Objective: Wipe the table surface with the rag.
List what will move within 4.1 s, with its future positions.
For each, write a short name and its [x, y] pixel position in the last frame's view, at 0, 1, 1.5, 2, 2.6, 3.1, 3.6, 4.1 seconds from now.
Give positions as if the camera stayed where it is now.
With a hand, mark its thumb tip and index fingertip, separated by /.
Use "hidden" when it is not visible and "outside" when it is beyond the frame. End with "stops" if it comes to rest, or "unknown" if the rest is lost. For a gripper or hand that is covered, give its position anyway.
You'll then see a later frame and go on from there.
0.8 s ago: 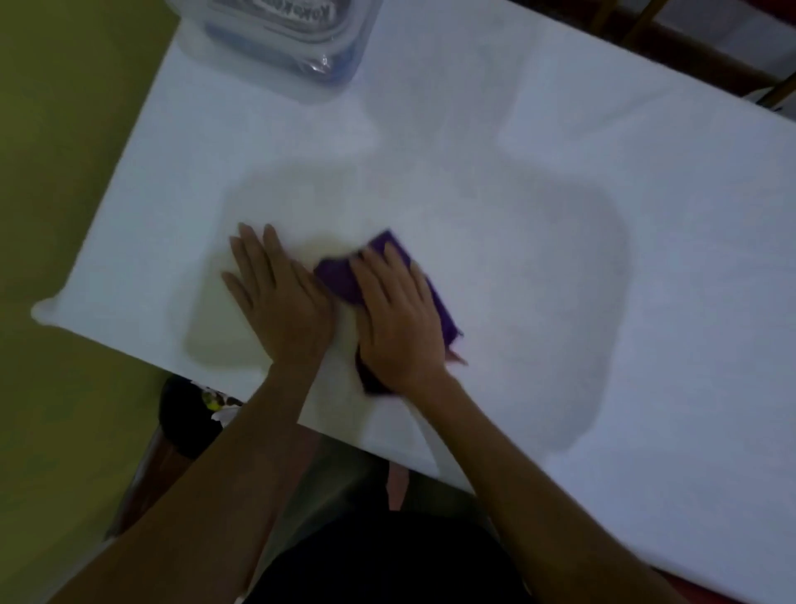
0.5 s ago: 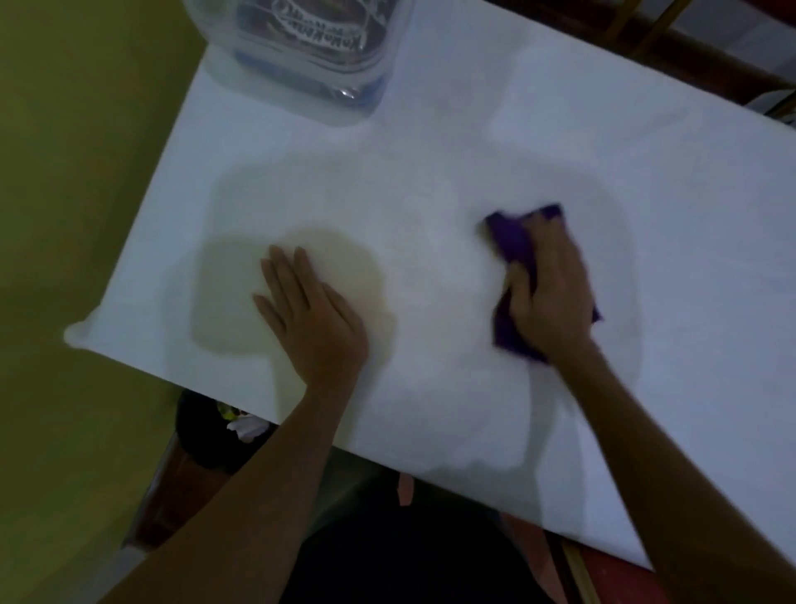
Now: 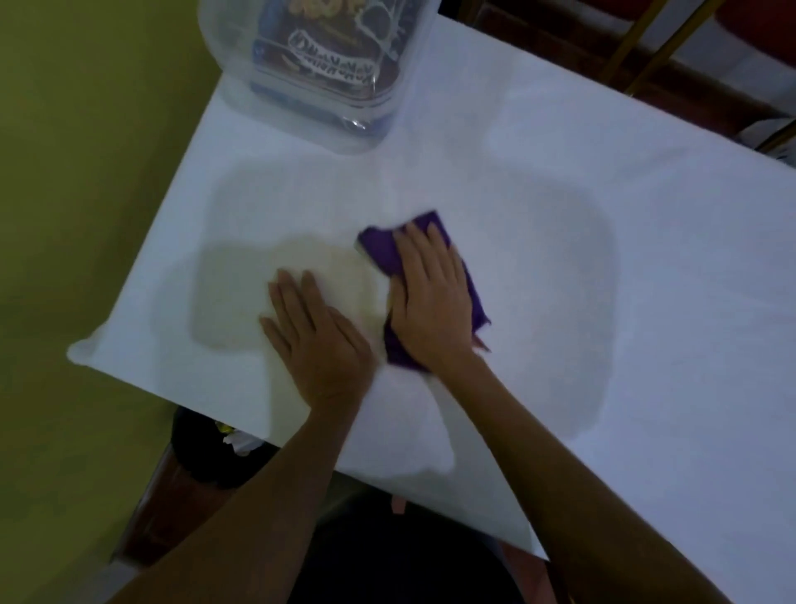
purple rag: [425, 288] [455, 315] [301, 283] [278, 192] [466, 337] [509, 445] [616, 396] [579, 457]
left hand: [324, 313]/[297, 280] [327, 318]/[307, 283] [230, 367]/[191, 349] [229, 363]/[189, 344] [219, 369]/[184, 347] [414, 374]/[404, 325] [468, 379]/[470, 335] [499, 386]/[491, 344]
right hand: [402, 277]/[405, 239] [429, 308]/[419, 271] [271, 284]/[253, 247] [241, 189]/[235, 153] [449, 325]/[461, 291] [495, 429]/[528, 398] [613, 371]/[659, 358] [552, 460]/[548, 411]

